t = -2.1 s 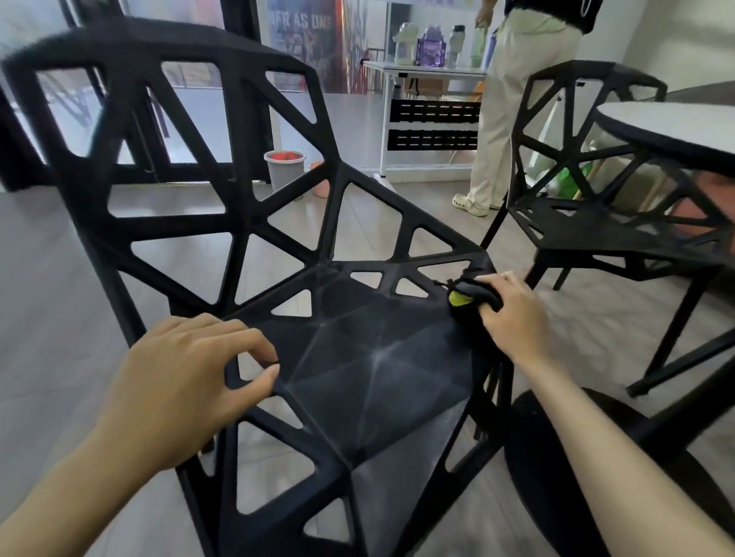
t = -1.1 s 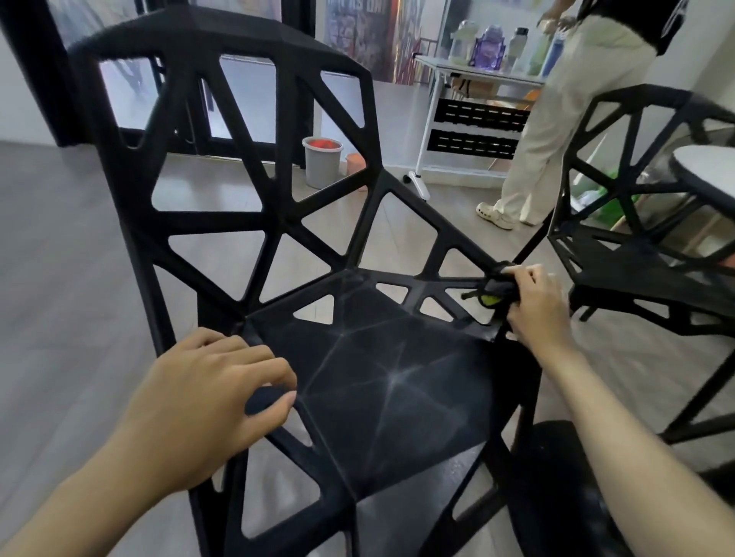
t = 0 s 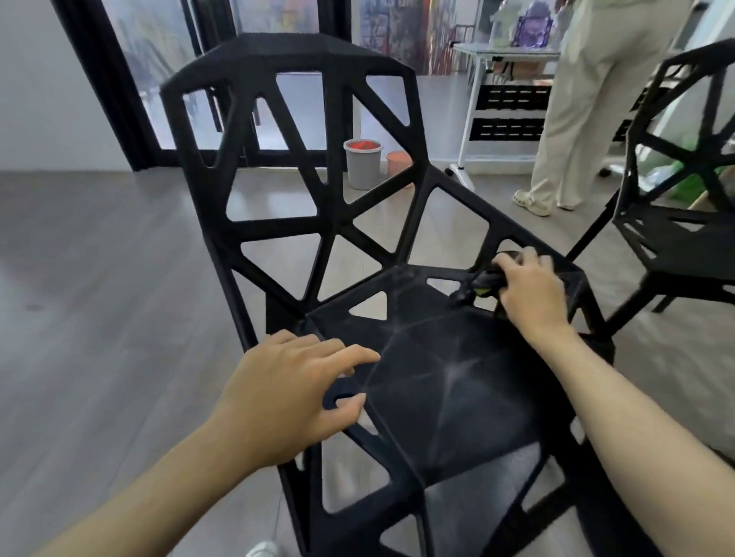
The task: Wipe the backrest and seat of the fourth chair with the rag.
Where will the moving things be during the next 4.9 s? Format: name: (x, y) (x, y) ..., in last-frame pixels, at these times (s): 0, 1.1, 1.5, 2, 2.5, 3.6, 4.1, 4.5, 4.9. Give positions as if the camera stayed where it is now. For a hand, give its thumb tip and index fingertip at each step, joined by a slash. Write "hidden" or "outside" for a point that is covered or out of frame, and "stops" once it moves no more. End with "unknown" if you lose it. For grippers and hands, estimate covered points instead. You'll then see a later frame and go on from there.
dark gray and yellow-green rag: (486, 284) (573, 344) (503, 319) (580, 338) (551, 331) (397, 277) (450, 279) (399, 268) (517, 267)
left hand: (370, 395)/(379, 359) (365, 356)/(378, 336) (335, 316)/(338, 315) (333, 304)/(329, 315) (329, 299)/(326, 312) (330, 307)/(327, 320) (325, 298)/(326, 312) (335, 312)/(331, 320) (338, 323)/(333, 322)
right hand: (513, 293)/(503, 268) (583, 363)/(570, 330) (511, 331)/(507, 306) (581, 355)/(579, 323) (548, 344)/(541, 322) (413, 279)/(401, 263) (469, 288)/(458, 265) (411, 269)/(401, 253) (539, 281)/(523, 254)

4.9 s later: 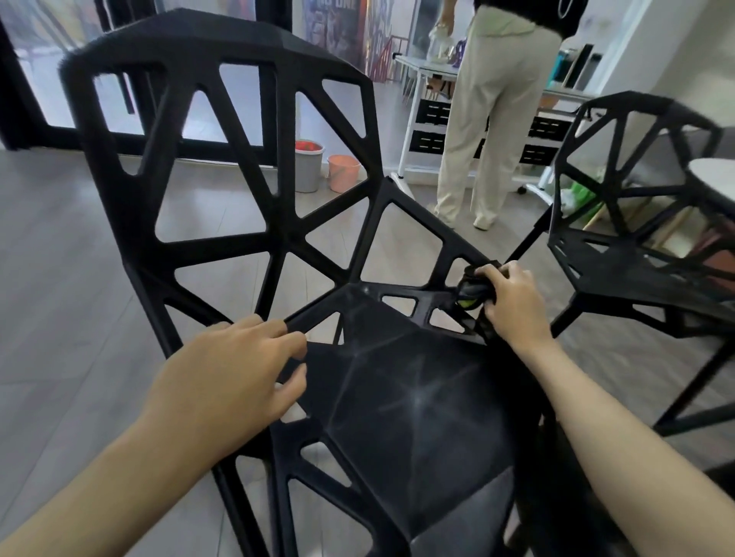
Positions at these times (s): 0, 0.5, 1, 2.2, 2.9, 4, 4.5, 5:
dark gray and yellow-green rag: (474, 291) (481, 270) (432, 277) (401, 209) (381, 193) (382, 177) (360, 235) (352, 246)
left hand: (303, 369)/(296, 368) (319, 366)/(310, 364) (314, 377)/(304, 370) (311, 374)/(299, 375) (308, 377)/(289, 380) (308, 379)/(292, 380) (314, 377)/(301, 376) (313, 367)/(301, 374)
right hand: (494, 304)/(480, 277) (498, 289)/(494, 260) (455, 281)/(439, 260) (422, 213)/(413, 192) (400, 191)/(393, 174) (397, 184)/(397, 169) (377, 245)/(371, 225) (368, 250)/(363, 233)

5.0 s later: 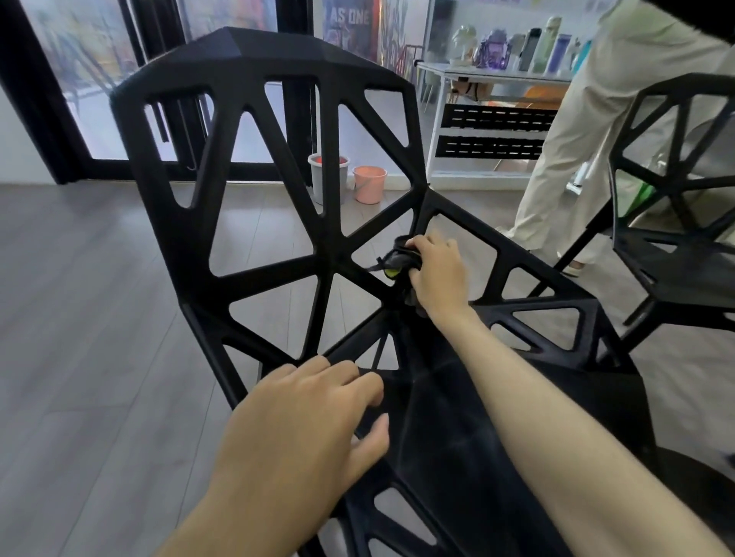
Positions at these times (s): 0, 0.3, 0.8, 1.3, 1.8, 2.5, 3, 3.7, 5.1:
dark gray and yellow-green rag: (400, 263) (398, 310) (438, 413) (451, 453) (425, 213) (414, 140) (381, 203) (373, 91) (285, 168)
black geometric lattice chair: (373, 356) (373, 356) (373, 356) (373, 356) (373, 356) (355, 335) (391, 319) (366, 261) (385, 218)
left hand: (389, 417)/(372, 423) (386, 414)/(367, 414) (363, 388)/(348, 399) (375, 387)/(373, 390) outside (368, 60)/(364, 74) (368, 58)/(373, 62) outside/(370, 39) (367, 34)/(368, 63)
right hand: (417, 267)/(411, 248) (409, 312)/(403, 296) (445, 426)/(442, 391) (458, 466)/(449, 428) (404, 226)/(414, 199) (409, 151)/(425, 132) (365, 211)/(390, 188) (358, 89)/(375, 88) (321, 165)/(315, 177)

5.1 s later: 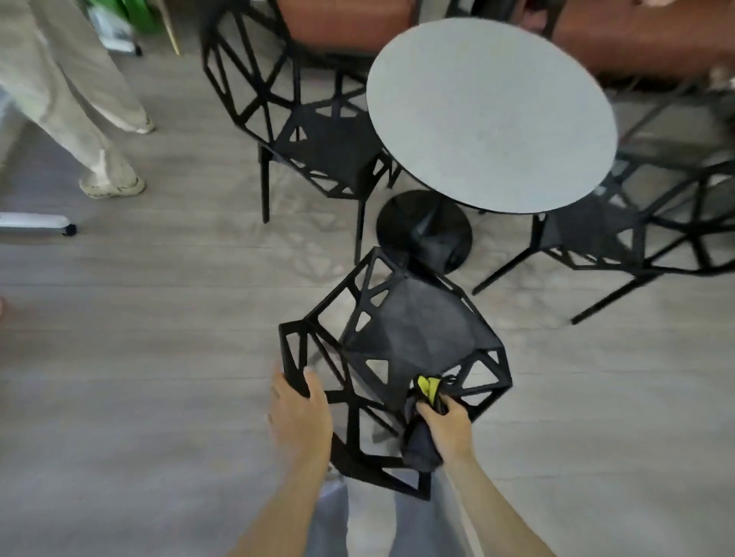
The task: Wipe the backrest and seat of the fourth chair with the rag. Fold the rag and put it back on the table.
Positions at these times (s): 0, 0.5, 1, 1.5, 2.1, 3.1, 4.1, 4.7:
dark gray and yellow-green rag: (423, 423) (409, 472) (436, 458) (531, 386) (667, 366) outside outside (706, 150)
black geometric lattice chair: (379, 368) (383, 368) (386, 365) (409, 341) (441, 329) stops
left hand: (307, 369)/(276, 363) (323, 361)/(304, 310) (321, 379)/(302, 310) (388, 377)/(346, 323) (508, 336)/(480, 307) (716, 247)/(698, 244) outside (690, 152)/(671, 140)
right hand: (418, 406)/(424, 409) (423, 457)/(419, 460) (457, 444)/(459, 439) (550, 371)/(555, 367) (683, 345)/(681, 345) outside outside (712, 122)/(704, 129)

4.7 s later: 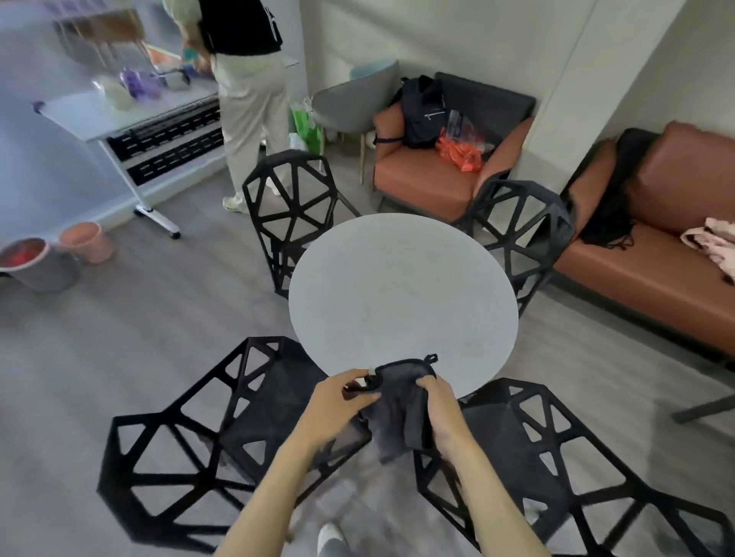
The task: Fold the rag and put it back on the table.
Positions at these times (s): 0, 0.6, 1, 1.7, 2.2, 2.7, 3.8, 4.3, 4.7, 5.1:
dark gray and yellow-green rag: (400, 404) (383, 345) (395, 344) (380, 345) (367, 344) (353, 359) (320, 386) (311, 403) (314, 391) (349, 382)
left hand: (376, 395)/(376, 376) (344, 358)/(319, 367) (364, 380)/(359, 363) (318, 358)/(306, 366) (280, 374)/(257, 377) (255, 338)/(248, 351) (309, 374)/(322, 376) (316, 386)/(302, 383) (302, 368)/(298, 370) (330, 363)/(329, 371)
right hand: (421, 384)/(405, 384) (425, 309)/(415, 316) (441, 284)/(435, 290) (441, 284)/(439, 291) (449, 287)/(439, 291) (438, 321)/(429, 335) (310, 386)/(311, 368) (329, 386)/(327, 366) (346, 375)/(348, 368) (380, 365)/(380, 360)

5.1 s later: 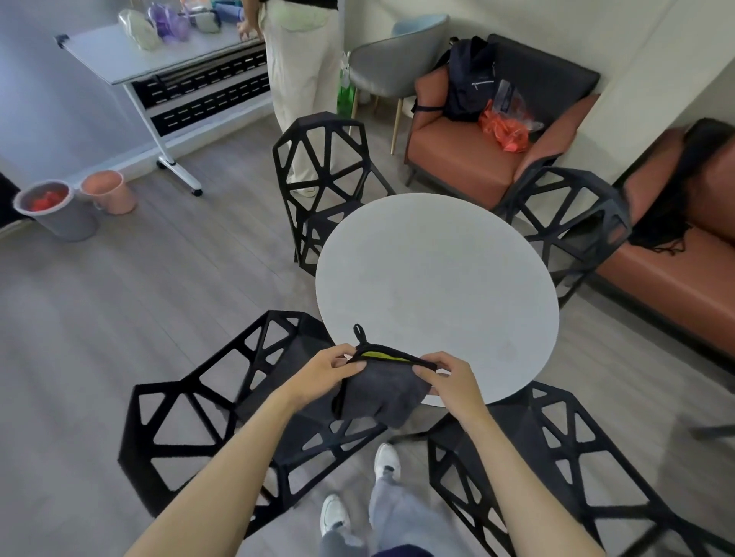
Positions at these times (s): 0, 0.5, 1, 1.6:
dark gray and yellow-green rag: (382, 385) (427, 357) (426, 357) (431, 350)
left hand: (365, 363)/(362, 370) (403, 335)/(402, 333) (399, 374)/(393, 369) (426, 364)/(414, 345)
right hand: (416, 370)/(417, 364) (452, 333)/(454, 321) (443, 374)/(453, 360) (445, 361)/(459, 336)

